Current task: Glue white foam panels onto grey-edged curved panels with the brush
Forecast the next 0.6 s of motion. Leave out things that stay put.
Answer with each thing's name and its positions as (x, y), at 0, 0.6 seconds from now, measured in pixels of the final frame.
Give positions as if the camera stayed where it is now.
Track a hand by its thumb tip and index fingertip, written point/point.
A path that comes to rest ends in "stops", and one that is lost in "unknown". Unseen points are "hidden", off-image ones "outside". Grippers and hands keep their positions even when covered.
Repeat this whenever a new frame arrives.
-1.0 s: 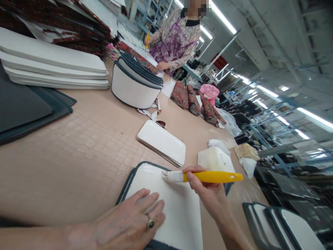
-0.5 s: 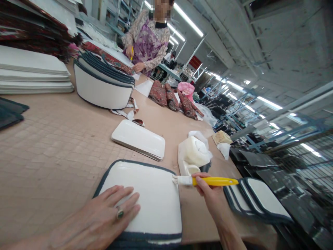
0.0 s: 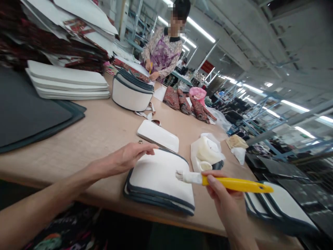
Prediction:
yellow-handled glue brush: (224, 183) (166, 175)
left hand: (145, 154)/(158, 150) (143, 163)/(158, 153)
right hand: (208, 175)/(205, 174) (154, 174)/(153, 177)

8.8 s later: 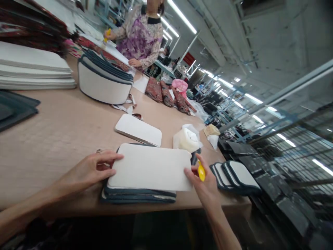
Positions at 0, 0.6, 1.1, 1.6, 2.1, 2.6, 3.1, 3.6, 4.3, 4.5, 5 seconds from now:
yellow-handled glue brush: (201, 170) (192, 174) (188, 175) (186, 178) (186, 177) (164, 168) (167, 171) (169, 172) (184, 167) (188, 167) (191, 169)
white foam panel: (150, 167) (145, 168) (145, 170) (150, 171) (148, 170) (142, 169) (141, 171) (142, 171) (144, 171) (144, 171) (147, 176)
grey-edged curved panel: hidden hidden hidden hidden hidden hidden (140, 172) (141, 171) (143, 172) (144, 171) (148, 177)
left hand: (117, 169)/(124, 159) (120, 163)/(119, 155) (121, 163)/(118, 156) (117, 172)/(120, 158) (113, 164)/(121, 155) (126, 155)/(127, 143) (124, 153)/(127, 138) (125, 150)/(128, 136) (116, 154)/(120, 137) (118, 154)/(121, 138) (119, 154)/(124, 135)
right hand: (186, 168)/(195, 155) (181, 172)/(185, 161) (179, 172)/(182, 162) (178, 172)/(180, 164) (176, 173)/(180, 168) (157, 163)/(156, 157) (156, 168)/(159, 158) (156, 169)/(160, 158) (174, 165)/(178, 154) (178, 165)/(182, 156) (182, 165)/(185, 158)

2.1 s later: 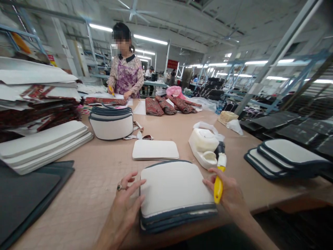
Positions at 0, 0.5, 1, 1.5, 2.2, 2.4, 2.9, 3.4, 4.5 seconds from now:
yellow-handled glue brush: (219, 181) (191, 179) (196, 181) (197, 182) (210, 170) (215, 169) (218, 171) (215, 174) (195, 174)
white foam panel: (176, 187) (170, 188) (170, 190) (170, 190) (172, 190) (172, 189) (177, 193) (175, 194) (176, 186)
grey-edged curved panel: hidden hidden (168, 191) (169, 190) (171, 191) (172, 190) (177, 194) (176, 196) (175, 185)
left hand: (142, 193)/(146, 182) (150, 179)/(148, 167) (146, 179)/(145, 164) (146, 176)/(145, 162) (140, 183)/(140, 166) (142, 182)/(141, 166) (143, 182)/(142, 162) (142, 177)/(140, 165) (165, 187)/(169, 177)
right hand: (207, 180)/(208, 173) (181, 177)/(178, 170) (183, 182)/(182, 171) (183, 183)/(183, 171) (199, 173)/(199, 159) (203, 171)/(204, 159) (206, 170)/(207, 161) (203, 171)/(204, 165) (190, 177)/(184, 168)

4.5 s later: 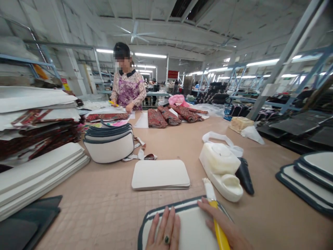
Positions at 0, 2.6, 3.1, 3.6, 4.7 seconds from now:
yellow-handled glue brush: (215, 215) hidden hidden hidden (240, 202)
grey-edged curved panel: (110, 150) (110, 150) (112, 156) (109, 160) (193, 225)
left hand: (175, 238)/(179, 220) (97, 155)/(99, 146) (101, 155)/(99, 153) (53, 143)/(72, 143) outside/(186, 239)

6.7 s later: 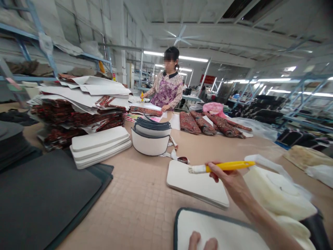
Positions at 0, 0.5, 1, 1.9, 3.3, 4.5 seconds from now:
yellow-handled glue brush: (223, 167) (219, 206) (224, 212) outside outside (208, 161)
right hand: (209, 165)/(207, 168) (203, 205)/(203, 209) (210, 211)/(211, 217) outside outside (202, 161)/(202, 164)

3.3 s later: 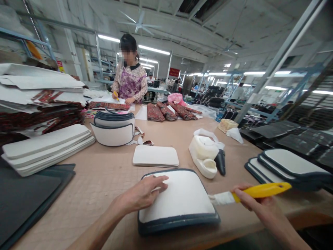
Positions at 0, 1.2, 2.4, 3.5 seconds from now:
yellow-handled glue brush: (250, 193) (164, 140) (172, 151) (175, 151)
left hand: (160, 193)/(172, 181) (145, 165)/(151, 163) (144, 156)/(147, 151) (136, 156)/(137, 153)
right hand: (235, 190)/(234, 192) (160, 141)/(161, 144) (167, 152)/(168, 155) (176, 158)/(168, 148)

